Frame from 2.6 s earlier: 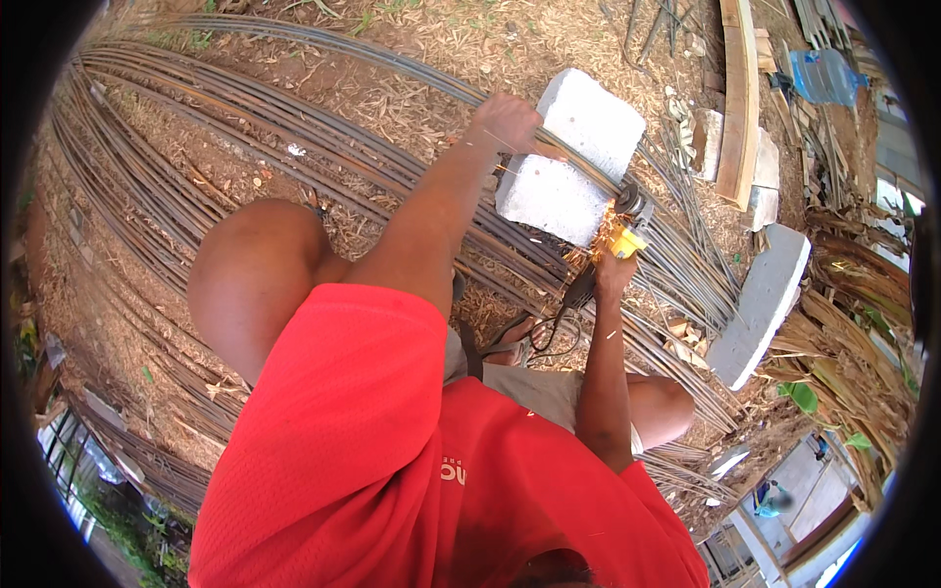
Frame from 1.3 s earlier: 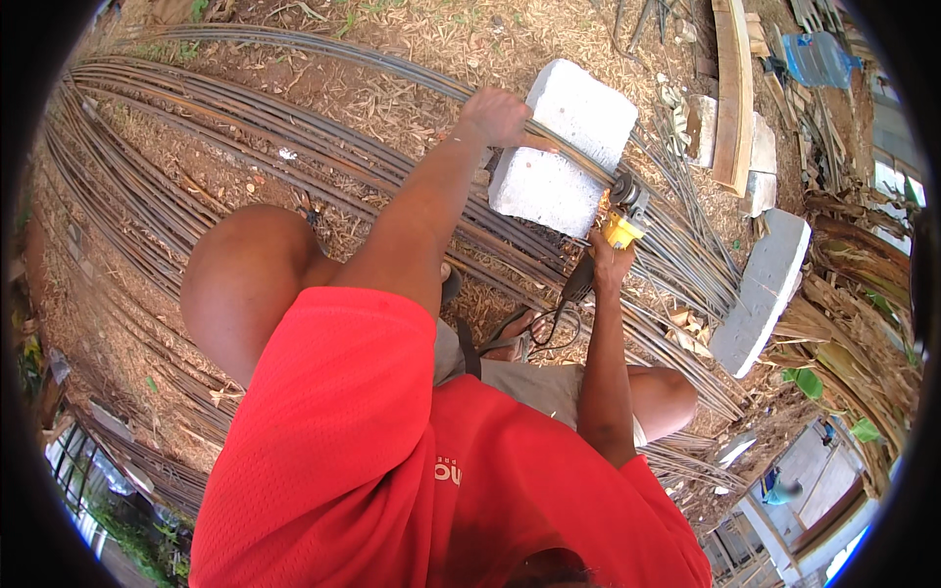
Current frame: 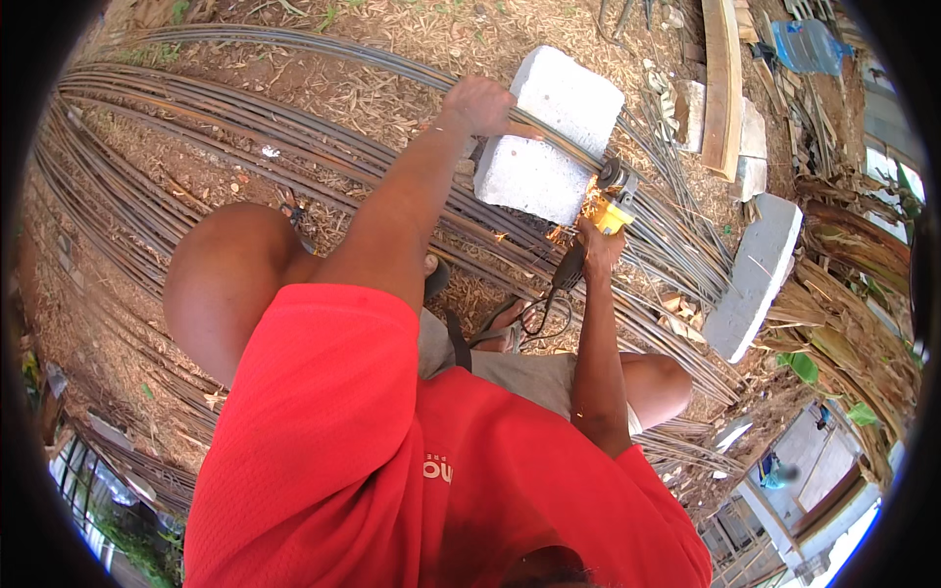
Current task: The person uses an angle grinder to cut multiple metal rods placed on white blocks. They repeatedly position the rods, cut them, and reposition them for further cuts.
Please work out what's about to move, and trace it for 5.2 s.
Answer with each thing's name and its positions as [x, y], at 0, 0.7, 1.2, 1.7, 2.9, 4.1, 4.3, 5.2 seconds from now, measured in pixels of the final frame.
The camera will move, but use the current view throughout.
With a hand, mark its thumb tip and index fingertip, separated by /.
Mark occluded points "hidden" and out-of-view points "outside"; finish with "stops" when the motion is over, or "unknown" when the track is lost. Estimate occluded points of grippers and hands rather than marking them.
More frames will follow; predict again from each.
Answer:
yellow and black angle grinder: [604, 220] [608, 220] [627, 238] [666, 259] [727, 383] [728, 397] [727, 383] [723, 379]
bundle of long metal rods: [397, 65] [396, 64] [402, 68] [419, 73] [599, 164] [615, 172] [633, 182] [614, 180]
left hand: [537, 144]/[489, 118] [539, 144]/[493, 116] [534, 145]/[490, 114] [525, 140]/[488, 109] [686, 240]/[656, 209] [680, 223]/[654, 198] [673, 225]/[656, 196] [641, 206]/[635, 181]
right hand: [580, 220]/[596, 213] [584, 219]/[598, 214] [608, 231]/[614, 229] [649, 255]/[648, 252] [737, 374]/[733, 370] [735, 386]/[729, 382] [736, 372]/[729, 367] [732, 367]/[728, 361]

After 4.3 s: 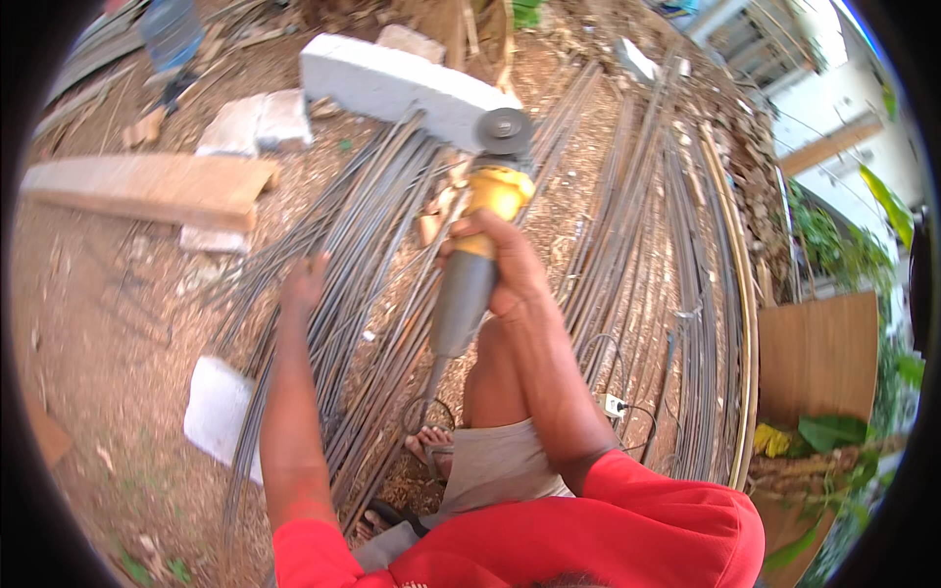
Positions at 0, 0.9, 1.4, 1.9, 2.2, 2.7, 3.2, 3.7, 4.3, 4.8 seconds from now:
yellow and black angle grinder: [482, 228] [481, 228] [409, 231] [363, 260] [354, 268] [341, 298] [321, 361] [335, 376] stops
bundle of long metal rods: [287, 309] [288, 331] [270, 371] [250, 434] [247, 440] [246, 448] [246, 454] [247, 457] [244, 463] [243, 469]
left hand: [326, 255]/[306, 264] [311, 297]/[291, 297] [301, 338]/[280, 320] [259, 446]/[237, 437] [263, 440]/[243, 431] [262, 432]/[247, 427] stops
right hand: [458, 220]/[458, 221] [454, 222]/[452, 222] [382, 236]/[382, 241] [335, 268]/[339, 275] [327, 282]/[333, 282] [325, 321]/[332, 305] [314, 385]/[314, 357] [332, 398]/[329, 375] stops

